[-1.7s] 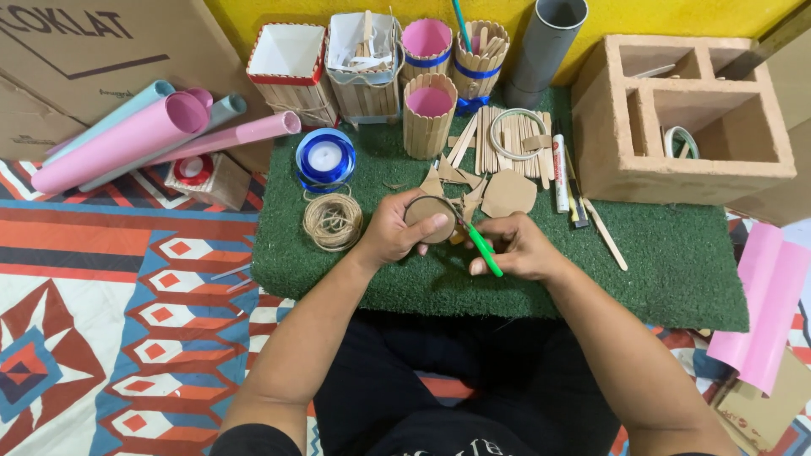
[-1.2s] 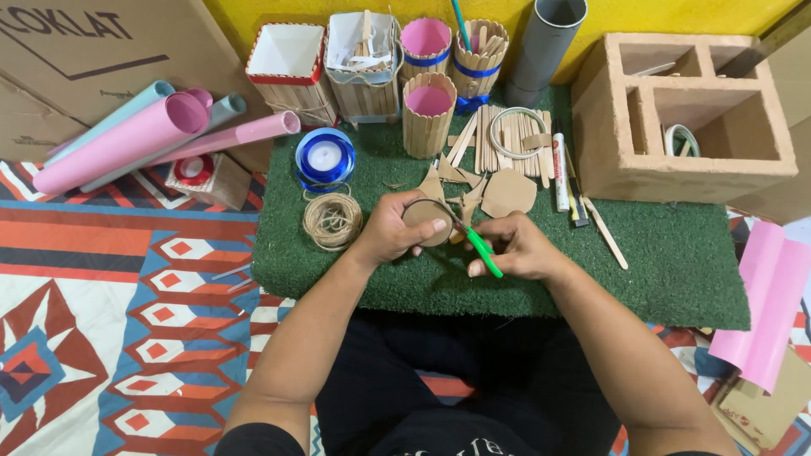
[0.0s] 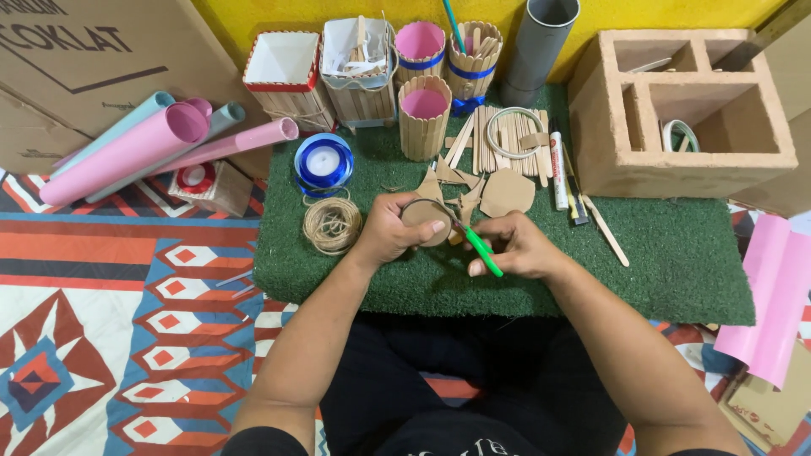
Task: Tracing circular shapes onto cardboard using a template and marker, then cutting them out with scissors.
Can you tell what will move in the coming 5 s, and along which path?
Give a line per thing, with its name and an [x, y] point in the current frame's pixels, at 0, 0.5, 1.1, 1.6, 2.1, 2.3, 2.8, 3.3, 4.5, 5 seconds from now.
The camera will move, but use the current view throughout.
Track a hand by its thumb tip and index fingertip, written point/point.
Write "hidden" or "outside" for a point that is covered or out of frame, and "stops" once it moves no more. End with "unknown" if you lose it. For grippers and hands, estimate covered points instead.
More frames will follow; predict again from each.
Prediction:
left hand: [443, 223]/[432, 219] [451, 217]/[447, 223] [450, 228]/[447, 228] [447, 231]/[442, 230] [442, 216]/[438, 217] [445, 218]/[445, 221] [444, 225]/[439, 230] [443, 230]/[440, 230] [442, 216]/[442, 220] [445, 220]/[443, 223]

